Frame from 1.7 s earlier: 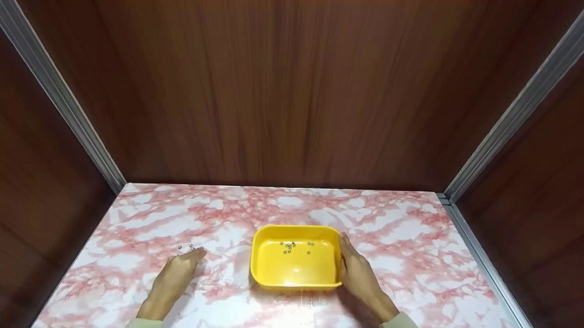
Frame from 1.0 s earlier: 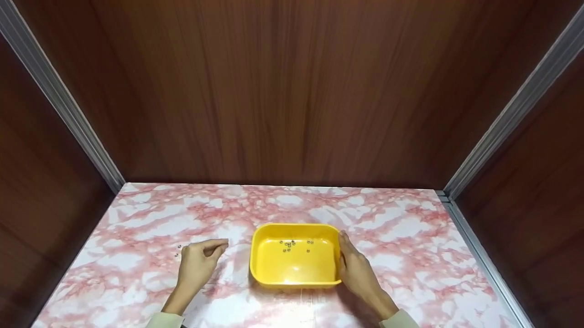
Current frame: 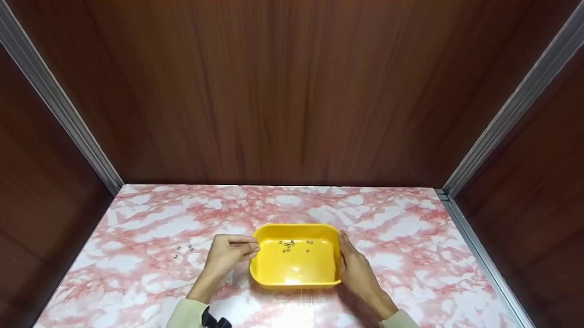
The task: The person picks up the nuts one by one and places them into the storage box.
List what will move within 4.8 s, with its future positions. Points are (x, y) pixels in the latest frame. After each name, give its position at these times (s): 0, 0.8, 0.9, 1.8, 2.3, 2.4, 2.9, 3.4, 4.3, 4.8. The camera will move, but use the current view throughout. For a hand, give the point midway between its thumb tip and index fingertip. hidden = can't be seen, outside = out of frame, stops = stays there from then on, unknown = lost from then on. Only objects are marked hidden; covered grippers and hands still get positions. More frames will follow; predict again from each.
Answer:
small metal nut: (257, 244) (290, 242) (293, 241) (301, 242) stops
left hand: (261, 239) (293, 236) (296, 235) (305, 236) (304, 237) (304, 236) (298, 223) (262, 221) (188, 243) (180, 253)

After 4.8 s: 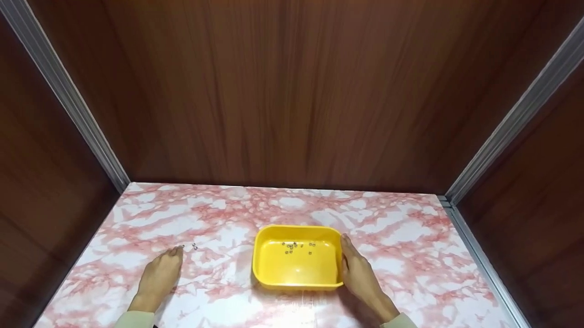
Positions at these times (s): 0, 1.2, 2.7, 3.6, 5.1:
small metal nut: hidden hidden (218, 247) (256, 243) (298, 243)
left hand: (184, 251) (188, 264) (222, 249) (259, 239) (301, 239)

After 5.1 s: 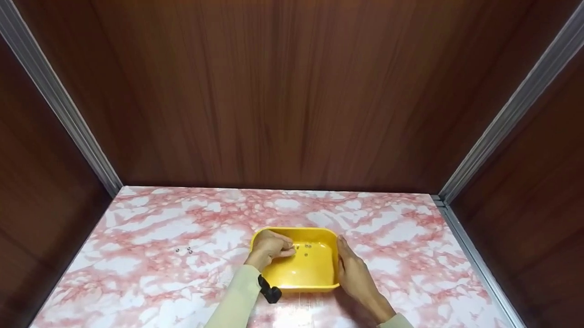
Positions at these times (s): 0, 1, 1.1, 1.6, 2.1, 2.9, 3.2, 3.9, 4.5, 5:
left hand: (297, 240) (296, 236) (294, 233) (262, 232) (226, 245) (190, 248) (185, 255) (185, 263) (190, 253) (201, 244)

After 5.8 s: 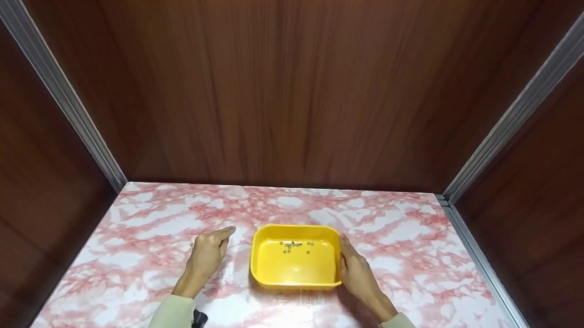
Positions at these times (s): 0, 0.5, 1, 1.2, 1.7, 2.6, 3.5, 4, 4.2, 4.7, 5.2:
small metal nut: (235, 228) (253, 226) (277, 231) (285, 233) (295, 241) (303, 247) stops
left hand: (237, 229) (257, 225) (281, 228) (289, 230) (301, 237) (298, 240) (274, 218) (234, 230) (221, 235) (202, 244) (197, 253)

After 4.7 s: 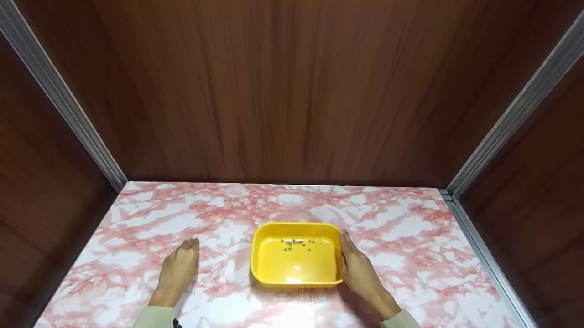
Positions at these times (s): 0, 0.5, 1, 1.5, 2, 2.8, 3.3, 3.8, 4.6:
small metal nut: hidden hidden hidden hidden hidden (221, 234) (245, 231) (270, 233) (298, 244)
left hand: (202, 243) (197, 252) (198, 251) (199, 252) (201, 250) (221, 239) (248, 231) (274, 228) (304, 243)

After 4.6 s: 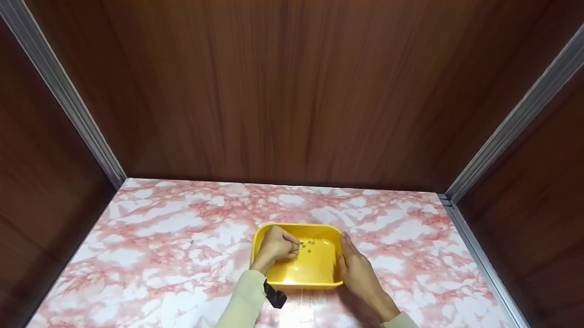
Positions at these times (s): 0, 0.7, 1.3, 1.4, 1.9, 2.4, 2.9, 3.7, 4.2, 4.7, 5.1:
small metal nut: (299, 245) (297, 248) (319, 250) stops
left hand: (304, 244) (302, 245) (298, 237) (297, 234) (270, 224) (225, 227) (201, 235) (194, 242) (197, 250) (201, 257) (208, 255)

